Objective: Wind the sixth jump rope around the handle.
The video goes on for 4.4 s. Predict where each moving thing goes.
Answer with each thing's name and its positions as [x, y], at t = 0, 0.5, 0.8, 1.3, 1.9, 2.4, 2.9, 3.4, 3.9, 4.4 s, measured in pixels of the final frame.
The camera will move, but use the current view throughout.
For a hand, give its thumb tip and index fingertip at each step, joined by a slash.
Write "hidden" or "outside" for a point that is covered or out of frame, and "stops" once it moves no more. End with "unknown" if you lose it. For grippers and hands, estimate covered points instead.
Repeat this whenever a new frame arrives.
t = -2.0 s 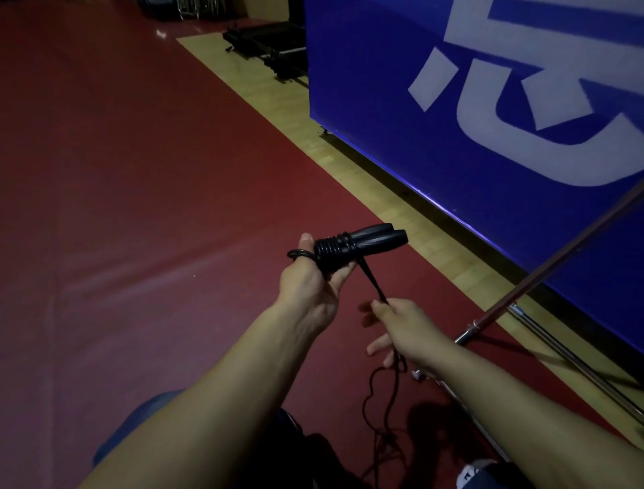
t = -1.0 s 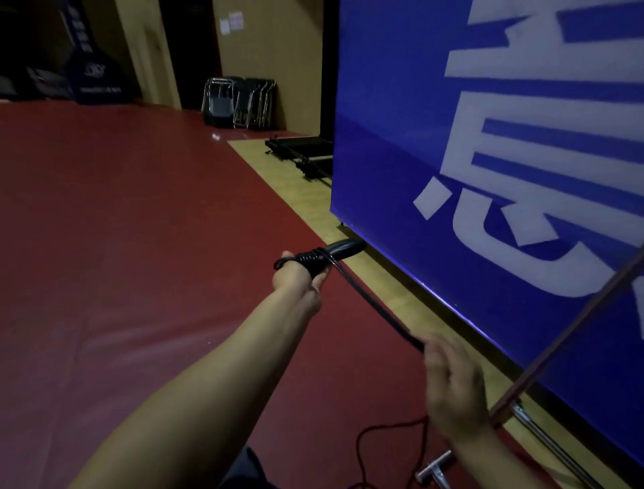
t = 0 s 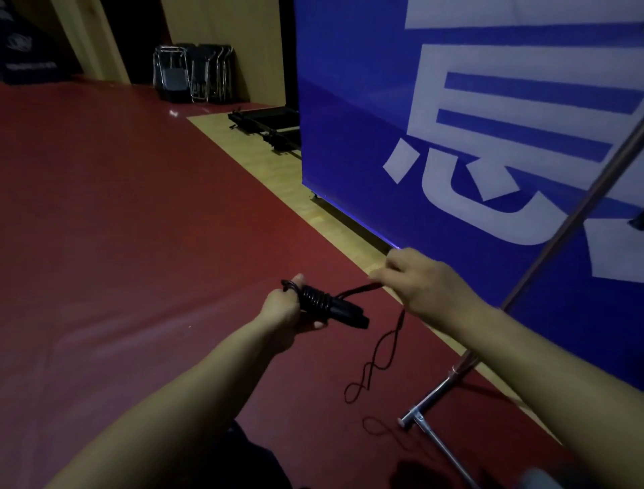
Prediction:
black jump rope: [325, 305] [342, 289] [327, 278] [318, 283] [351, 333] [354, 328] [336, 299] [322, 293] [334, 295] [344, 301]
left hand: [304, 276]/[312, 295] [308, 281]/[322, 291] [297, 273]/[313, 279] [290, 278]/[307, 283] [336, 290]/[344, 309] [333, 286]/[339, 307] [300, 280]/[317, 287] [286, 288]/[300, 294] [295, 284]/[311, 289] [305, 287]/[321, 293]
right hand: [396, 276]/[375, 270] [373, 335]/[370, 334] [373, 311]/[354, 318] [362, 319]/[349, 295] [393, 302]/[387, 303] [394, 329]/[391, 322] [350, 328]/[361, 328] [359, 305]/[341, 310] [359, 305]/[351, 297] [358, 295]/[356, 300]

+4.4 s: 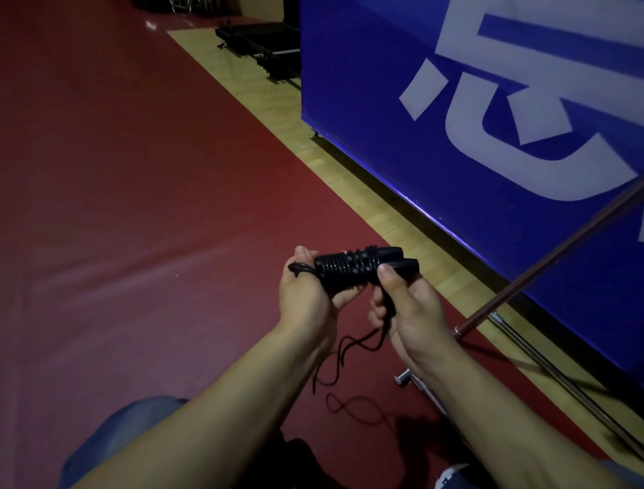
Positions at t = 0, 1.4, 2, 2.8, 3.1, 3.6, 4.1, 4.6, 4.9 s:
black jump rope: [354, 268] [363, 289] [354, 293] [334, 274] [358, 296] [339, 304] [333, 277] [336, 272] [319, 259]
left hand: [304, 248]/[324, 255] [336, 254]/[345, 264] [316, 261]/[324, 272] [302, 273]/[302, 268] [326, 262]/[336, 272] [310, 271]/[315, 284] [303, 275]/[303, 268] [308, 272]/[306, 265] [290, 268]/[300, 262]
right hand: [376, 263]/[370, 268] [367, 334]/[352, 341] [374, 313]/[376, 303] [360, 315]/[351, 319] [388, 312]/[375, 298] [385, 310]/[381, 301] [373, 291]/[353, 319] [375, 306]/[360, 310] [375, 292]/[353, 293]

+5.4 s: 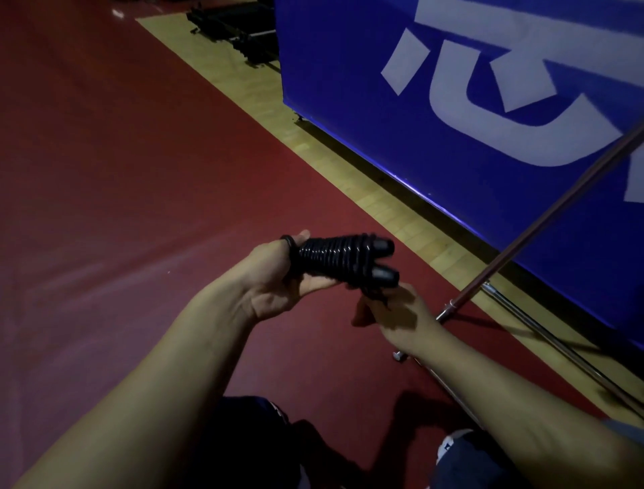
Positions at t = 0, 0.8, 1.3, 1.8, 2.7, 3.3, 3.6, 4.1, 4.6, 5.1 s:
black jump rope: [341, 259] [325, 270] [351, 291] [335, 272] [338, 262] [316, 251] [329, 258] [334, 268] [334, 260] [322, 257]
left hand: [311, 241]/[315, 243] [287, 258]/[289, 246] [322, 245]/[330, 255] [300, 242]/[310, 250] [319, 275]/[333, 264] [299, 269]/[315, 260] [299, 268]/[308, 256] [301, 271]/[303, 261] [295, 236]/[309, 250] [270, 230]/[299, 234]
right hand: [369, 294]/[357, 305] [352, 300]/[356, 273] [389, 269]/[380, 267] [399, 260]/[387, 250] [386, 278]/[368, 227] [362, 269]/[353, 264] [360, 265]/[355, 245] [365, 258]/[342, 274] [356, 257]/[330, 257] [339, 276]/[333, 303]

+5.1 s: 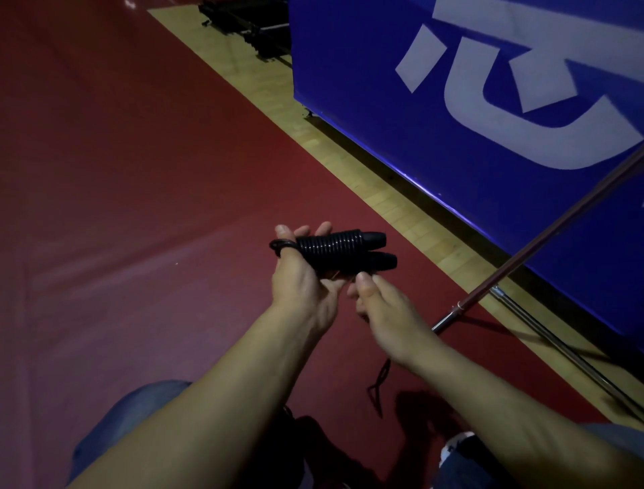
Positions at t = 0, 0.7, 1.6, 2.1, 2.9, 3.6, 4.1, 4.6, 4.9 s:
black jump rope: [337, 253] [316, 254] [333, 290] [329, 287] [303, 254] [291, 243] [347, 284] [341, 305] [344, 308]
left hand: [286, 225]/[314, 229] [282, 235]/[295, 238] [305, 242]/[314, 238] [293, 263]/[302, 263] [269, 246]/[274, 241] [261, 244]/[263, 234] [325, 246]/[333, 248] [322, 250]/[335, 246] [331, 259]/[339, 257]
right hand: [354, 273]/[347, 300] [342, 314]/[331, 325] [384, 278]/[369, 270] [361, 304]/[356, 261] [339, 310]/[336, 318] [352, 288]/[338, 295] [367, 291]/[366, 298] [369, 328]/[374, 341] [368, 303]/[366, 332]

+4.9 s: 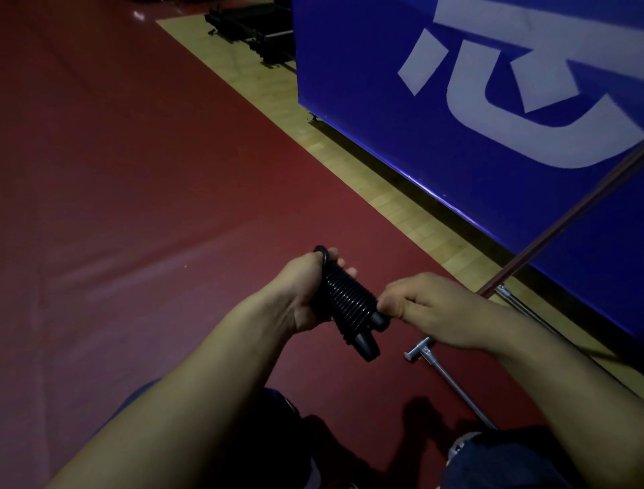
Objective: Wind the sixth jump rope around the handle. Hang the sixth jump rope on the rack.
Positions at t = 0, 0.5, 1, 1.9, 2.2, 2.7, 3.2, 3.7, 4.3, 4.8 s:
black jump rope: [348, 303] [345, 299] [346, 296] [359, 279] [366, 281] [371, 310] [372, 356] [421, 340] [537, 469] [524, 470]
left hand: [336, 257]/[344, 255] [320, 252]/[333, 247] [312, 252]/[323, 247] [319, 243]/[326, 246] [318, 238]/[334, 249] [358, 242]/[364, 259] [370, 290]/[378, 305] [389, 277]/[408, 284] [477, 385]/[490, 386] [487, 399]/[440, 430]
right hand: [371, 297]/[370, 326] [366, 294]/[375, 322] [379, 307]/[368, 302] [372, 292]/[379, 250] [382, 294]/[383, 267] [394, 305]/[380, 312] [401, 297]/[397, 295] [414, 253]/[404, 270] [528, 373]/[512, 351] [509, 371]/[486, 379]

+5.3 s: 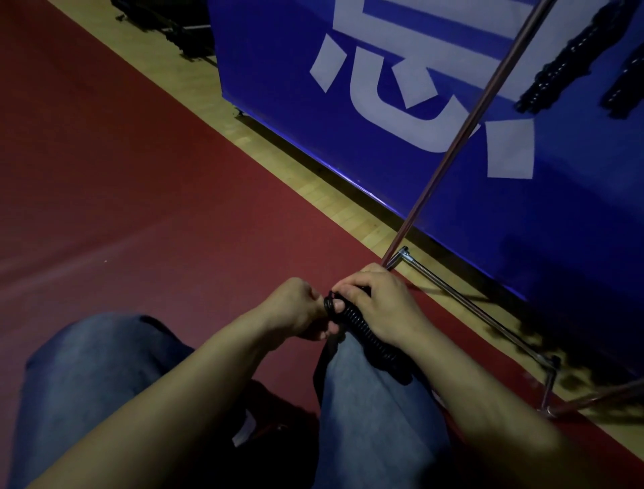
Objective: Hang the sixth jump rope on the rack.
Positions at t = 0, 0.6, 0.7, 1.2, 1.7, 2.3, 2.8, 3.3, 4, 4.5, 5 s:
black jump rope: [368, 339] [366, 335] [366, 337] [370, 340] [368, 336] [357, 307] [354, 288] [333, 286] [304, 307] [299, 311] [353, 321]
left hand: [342, 303]/[335, 321] [335, 291]/[345, 286] [338, 285]/[344, 281] [332, 282]/[325, 271] [322, 279]/[322, 274] [316, 286]/[313, 280] [331, 300]/[326, 294] [323, 254]/[319, 209] [325, 277]/[322, 225] [352, 271]/[344, 272] [366, 256]/[353, 273]
right hand: [342, 284]/[333, 287] [337, 284]/[333, 283] [336, 282]/[333, 287] [334, 293]/[326, 267] [327, 302]/[330, 286] [336, 282]/[330, 258] [332, 274]/[327, 255] [340, 228]/[321, 227] [341, 218]/[329, 242] [330, 232]/[329, 245] [384, 177]/[373, 188]

